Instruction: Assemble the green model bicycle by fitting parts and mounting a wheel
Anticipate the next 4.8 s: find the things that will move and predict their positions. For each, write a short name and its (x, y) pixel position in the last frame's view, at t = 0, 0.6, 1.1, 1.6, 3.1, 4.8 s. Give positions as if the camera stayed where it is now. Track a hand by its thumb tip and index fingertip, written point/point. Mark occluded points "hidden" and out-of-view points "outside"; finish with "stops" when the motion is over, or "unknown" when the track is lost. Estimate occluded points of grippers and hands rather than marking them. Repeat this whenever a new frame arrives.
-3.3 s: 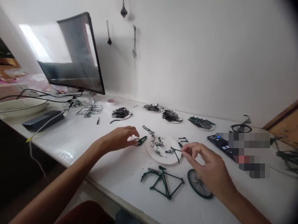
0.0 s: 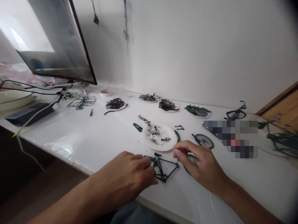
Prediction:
thin green V-shaped frame stay: (156, 166) (157, 168) (156, 172) (158, 168) hidden hidden
left hand: (158, 181)/(145, 182) (156, 179)/(146, 182) (161, 181)/(147, 185) (153, 171)/(147, 175) (142, 171)/(144, 178) (134, 170)/(144, 173)
right hand: (176, 152)/(175, 154) (164, 181)/(158, 157) (166, 179)/(162, 157) (167, 177)/(164, 158) (190, 132)/(189, 133) (207, 124)/(202, 124)

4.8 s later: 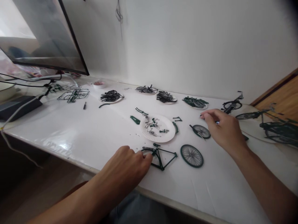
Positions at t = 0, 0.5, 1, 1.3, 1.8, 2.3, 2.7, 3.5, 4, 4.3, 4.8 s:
small black screwdriver: (192, 128) (192, 128) (192, 128) (194, 127) (183, 118) (165, 140) (163, 141) stops
left hand: (133, 162)/(143, 164) (136, 164)/(145, 165) (135, 166)/(144, 167) (136, 163)/(144, 164) (139, 160)/(142, 165) (137, 160)/(142, 165) (138, 160)/(142, 166) (136, 160)/(142, 166) (136, 160)/(142, 166) stops

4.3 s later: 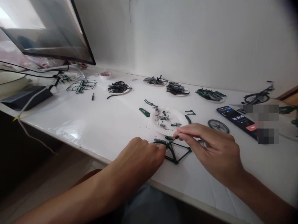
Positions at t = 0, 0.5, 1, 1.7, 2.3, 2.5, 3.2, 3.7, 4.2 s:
left hand: (146, 155)/(155, 161) (146, 155)/(154, 160) (147, 156)/(156, 160) (149, 155)/(156, 159) (149, 157)/(156, 160) (149, 156)/(157, 159) (153, 154)/(155, 163) (150, 155)/(154, 164) (150, 156)/(155, 165)
right hand: (181, 135)/(179, 133) (182, 134)/(175, 125) (181, 132)/(175, 125) (181, 134)/(174, 126) (181, 133)/(174, 120) (181, 133)/(175, 127) (182, 133)/(176, 120) (180, 134)/(177, 129) (183, 131)/(179, 126)

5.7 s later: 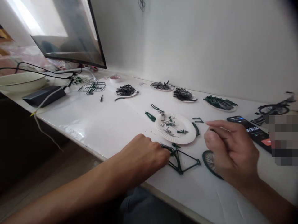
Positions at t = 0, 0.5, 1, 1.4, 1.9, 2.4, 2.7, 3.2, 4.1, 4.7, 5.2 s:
green model bicycle frame: (179, 159) (169, 149) (169, 150) (169, 150) (167, 149) (179, 155) stops
small black screwdriver: (214, 131) (191, 151) (190, 155) (190, 155) (189, 157) (190, 145) (191, 138) (198, 137) (214, 135) (215, 133) (217, 133)
left hand: (163, 157)/(156, 164) (158, 146)/(149, 147) (155, 148)/(147, 149) (156, 148)/(147, 149) (154, 139)/(152, 138) (172, 128)/(169, 131) (172, 129)/(173, 133) (173, 126)/(181, 126) (189, 137)/(193, 137) (189, 133)/(193, 133) (183, 133)/(193, 135)
right hand: (207, 135)/(204, 122) (180, 159)/(177, 149) (180, 159)/(183, 160) (179, 158)/(182, 159) (180, 159)/(182, 162) (185, 147)/(185, 156) (189, 140)/(195, 153) (196, 134)/(196, 148) (191, 134)/(215, 146) (193, 133)/(216, 144) (195, 133)/(218, 144)

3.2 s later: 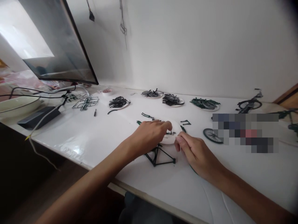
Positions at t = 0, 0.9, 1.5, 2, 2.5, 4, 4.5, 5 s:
small black screwdriver: (181, 140) (191, 137) (192, 135) (194, 134) (193, 135) hidden (171, 162) (167, 167)
left hand: (160, 132)/(167, 131) (171, 141)/(174, 141) (171, 138)/(173, 137) (166, 138)/(174, 139) (164, 139)/(175, 138) (145, 156)/(149, 157) (152, 163)/(153, 163) (152, 162)/(153, 163)
right hand: (178, 137)/(181, 150) (173, 138)/(194, 146) (175, 137)/(196, 144) (175, 137)/(197, 144) (174, 139)/(195, 144) (162, 156)/(164, 163) (162, 162)/(166, 170) (164, 161)/(165, 175)

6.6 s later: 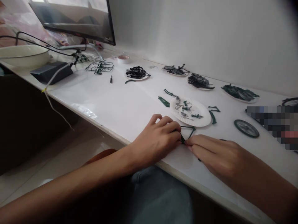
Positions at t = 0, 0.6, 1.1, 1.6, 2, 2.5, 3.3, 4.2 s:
small black screwdriver: hidden (205, 152) (218, 144) (214, 143) (211, 141) (206, 139) (203, 138) (198, 139)

